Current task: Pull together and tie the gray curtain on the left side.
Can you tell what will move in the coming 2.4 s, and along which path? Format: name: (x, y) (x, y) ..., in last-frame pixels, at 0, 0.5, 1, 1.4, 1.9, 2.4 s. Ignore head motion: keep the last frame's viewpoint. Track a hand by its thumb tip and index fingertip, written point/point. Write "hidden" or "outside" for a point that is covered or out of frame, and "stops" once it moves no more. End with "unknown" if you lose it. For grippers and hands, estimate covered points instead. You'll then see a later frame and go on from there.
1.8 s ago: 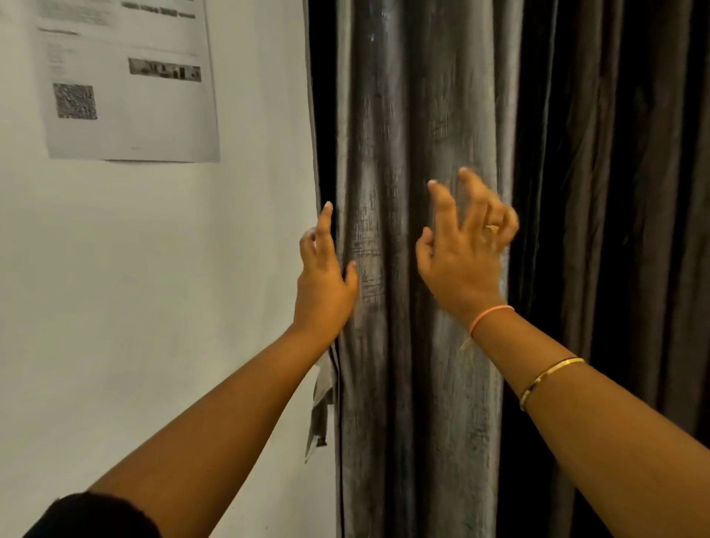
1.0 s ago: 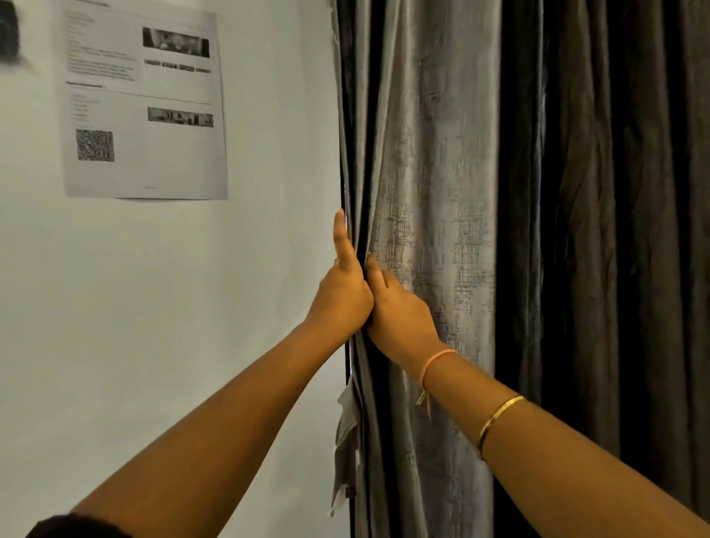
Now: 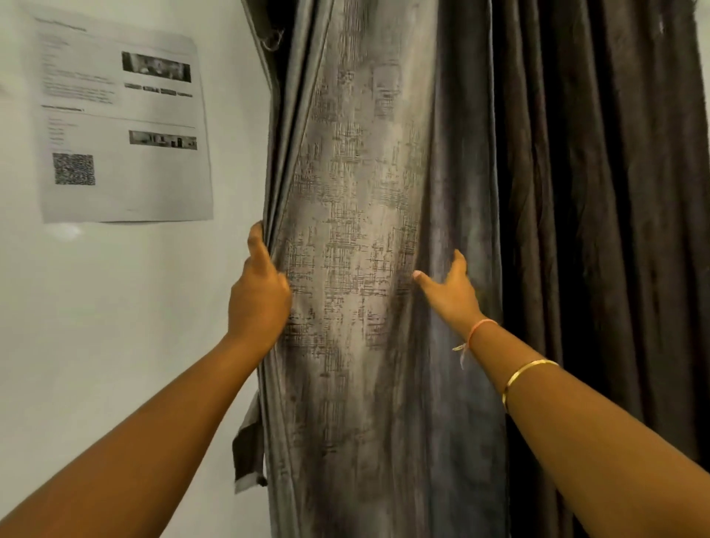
gray curtain: (377, 266) (403, 237) (436, 222) (424, 234) (421, 242) (427, 250)
left hand: (275, 267)/(255, 217) (344, 286)/(352, 243) (378, 284)/(376, 262) (362, 284)/(358, 267) (364, 290)/(367, 237) (395, 301)/(384, 253)
right hand: (412, 271)/(457, 250) (412, 250)/(440, 235) (388, 273)/(380, 265) (368, 274)/(367, 284) (375, 278)/(376, 275) (385, 289)/(363, 275)

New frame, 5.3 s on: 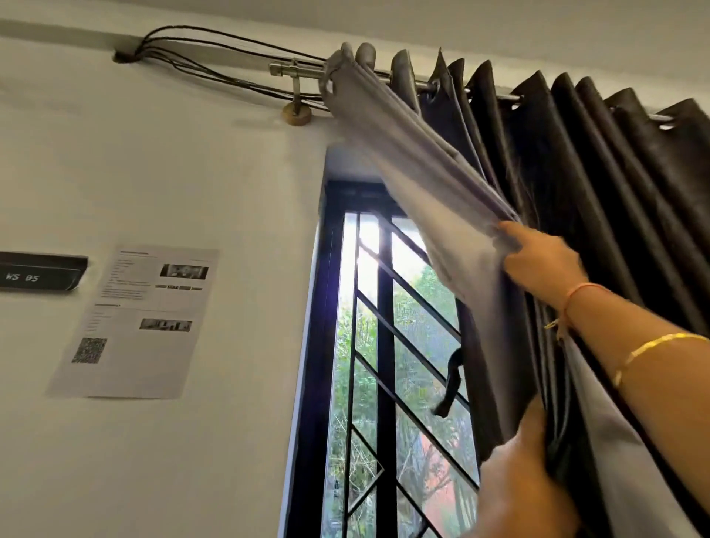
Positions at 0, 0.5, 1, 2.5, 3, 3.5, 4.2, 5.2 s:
gray curtain: (510, 300) hidden hidden (299, 332) (308, 435) (302, 515) outside outside

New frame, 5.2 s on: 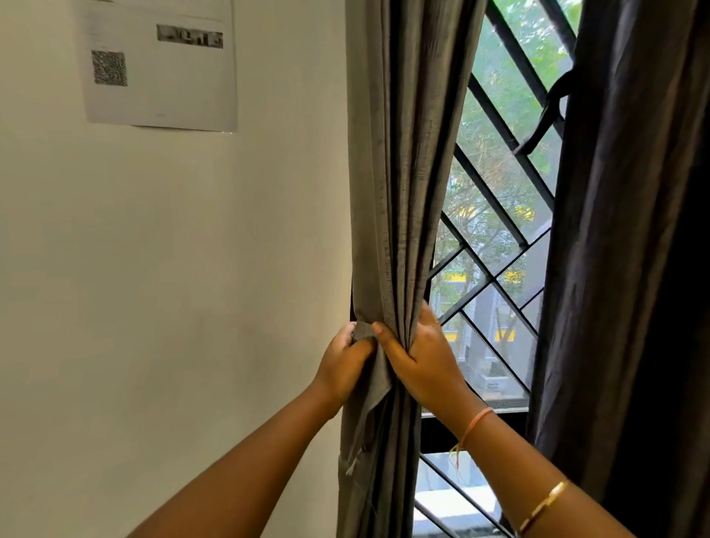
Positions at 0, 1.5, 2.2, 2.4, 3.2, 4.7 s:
gray curtain: (396, 244) (409, 267) (393, 270) (393, 272) (399, 273) (393, 257)
gray fabric tieback: (372, 372) (382, 365) (368, 382) (374, 382) (390, 370) (389, 346)
left hand: (376, 327)/(382, 322) (373, 324)/(380, 347) (368, 338)/(372, 359) (367, 341)/(390, 355) (391, 350)/(418, 355) (393, 335)/(380, 338)
right hand: (373, 324)/(373, 305) (399, 337)/(405, 370) (404, 350)/(389, 373) (393, 358)/(387, 387) (392, 358)/(378, 364) (382, 361)/(395, 367)

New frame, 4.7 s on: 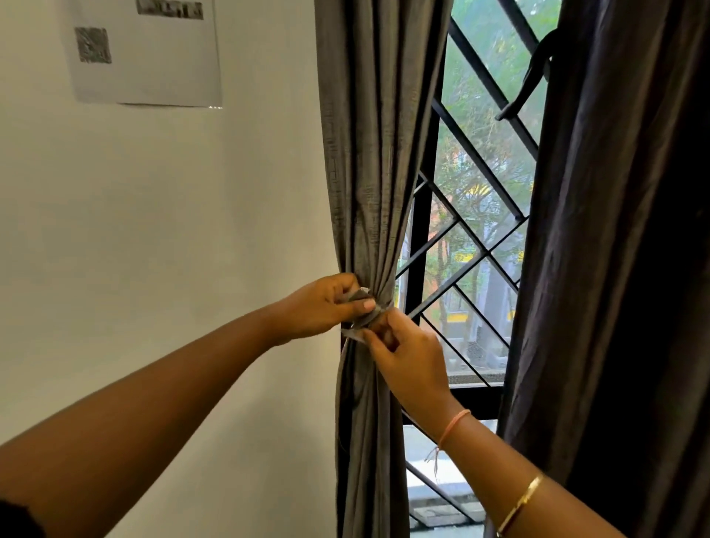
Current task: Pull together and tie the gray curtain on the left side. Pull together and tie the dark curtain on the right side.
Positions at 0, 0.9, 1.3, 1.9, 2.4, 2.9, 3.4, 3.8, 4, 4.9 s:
gray curtain: (372, 227) (372, 223) (383, 228) (392, 232) (402, 232) (407, 238) (394, 225) (378, 206) outside outside
gray fabric tieback: (366, 313) (373, 332) (380, 343) (396, 329) (382, 322) (384, 321) (377, 314) (391, 279) (350, 297) (350, 297)
dark brown curtain: (605, 266) (605, 266) (605, 266) (605, 266) (605, 266) (605, 266) (605, 266) (605, 266) (605, 266) outside
left hand: (372, 303)/(361, 307) (382, 310)/(374, 311) (388, 320)/(381, 322) (399, 326)/(393, 333) (380, 335)/(385, 336) (359, 336)/(352, 346) (350, 329)/(352, 334) (385, 311)/(380, 265) (446, 300)/(453, 261) (592, 126)/(586, 53)
right hand: (361, 328)/(373, 334) (370, 290)/(366, 298) (377, 303)/(385, 315) (395, 313)/(384, 317) (406, 305)/(414, 300) (435, 283)/(442, 275) (427, 284)/(429, 280) (441, 289)/(439, 272) (482, 269)/(475, 252) (629, 127)/(689, 84)

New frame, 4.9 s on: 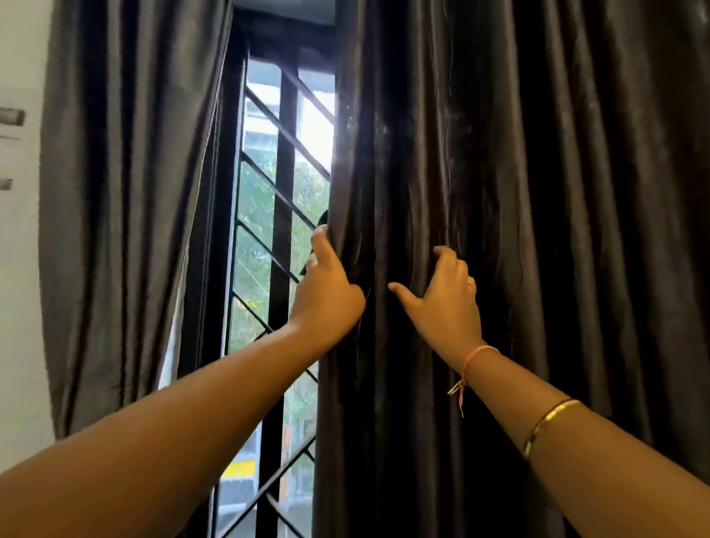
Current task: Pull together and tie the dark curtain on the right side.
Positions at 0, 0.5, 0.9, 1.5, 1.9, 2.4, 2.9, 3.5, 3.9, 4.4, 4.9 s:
dark brown curtain: (422, 255) (383, 167) (310, 138) (330, 166) (373, 187) (401, 226) (371, 230) (398, 164) (395, 205) (405, 233) (427, 223)
left hand: (350, 280)/(328, 220) (246, 236)/(256, 225) (120, 182)/(120, 185) (165, 229)/(182, 214) (281, 250)/(253, 234) (292, 264)/(268, 180) (285, 264)/(313, 237) (306, 183)/(301, 130) (305, 149)/(297, 143) (335, 174)/(325, 136) (360, 180)/(339, 149)
right hand: (391, 280)/(435, 243) (334, 240)/(336, 191) (167, 194)/(166, 134) (242, 235)/(237, 176) (351, 238)/(350, 183) (307, 265)/(306, 205) (291, 266)/(284, 205) (361, 208)/(353, 193) (400, 161)/(409, 153) (341, 161)/(349, 156) (360, 153)/(359, 156)

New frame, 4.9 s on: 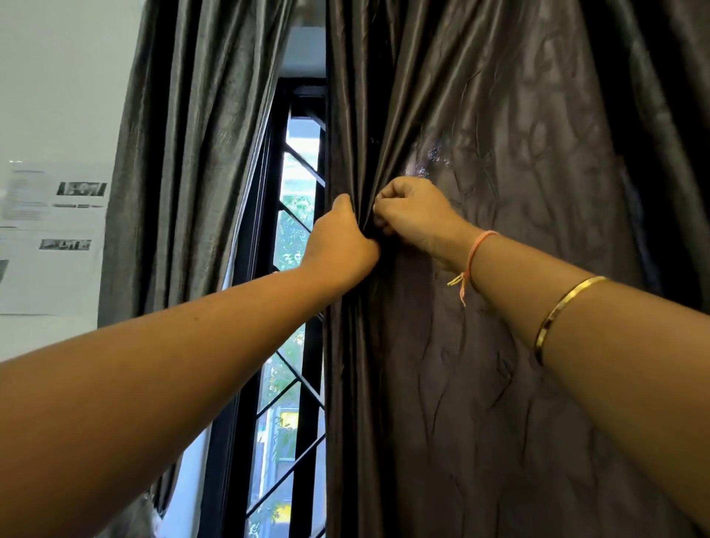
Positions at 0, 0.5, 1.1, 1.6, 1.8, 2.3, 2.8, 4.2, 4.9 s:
dark brown curtain: (444, 283) (473, 221) (445, 195) (323, 187) (312, 189) (435, 190) (549, 176) (430, 263) (428, 285)
left hand: (377, 233)/(356, 203) (404, 216)/(398, 211) (390, 178)/(399, 150) (279, 154)/(271, 131) (274, 151)/(269, 147) (402, 152)/(414, 138) (537, 88)/(540, 79) (420, 280)/(390, 228) (401, 242)/(405, 244)
right hand: (377, 206)/(374, 209) (552, 171)/(596, 117) (526, 158)/(533, 156) (309, 103)/(308, 101) (294, 109)/(295, 110) (409, 99)/(391, 51) (544, 36)/(517, 13) (453, 235)/(462, 243) (435, 212)/(434, 227)

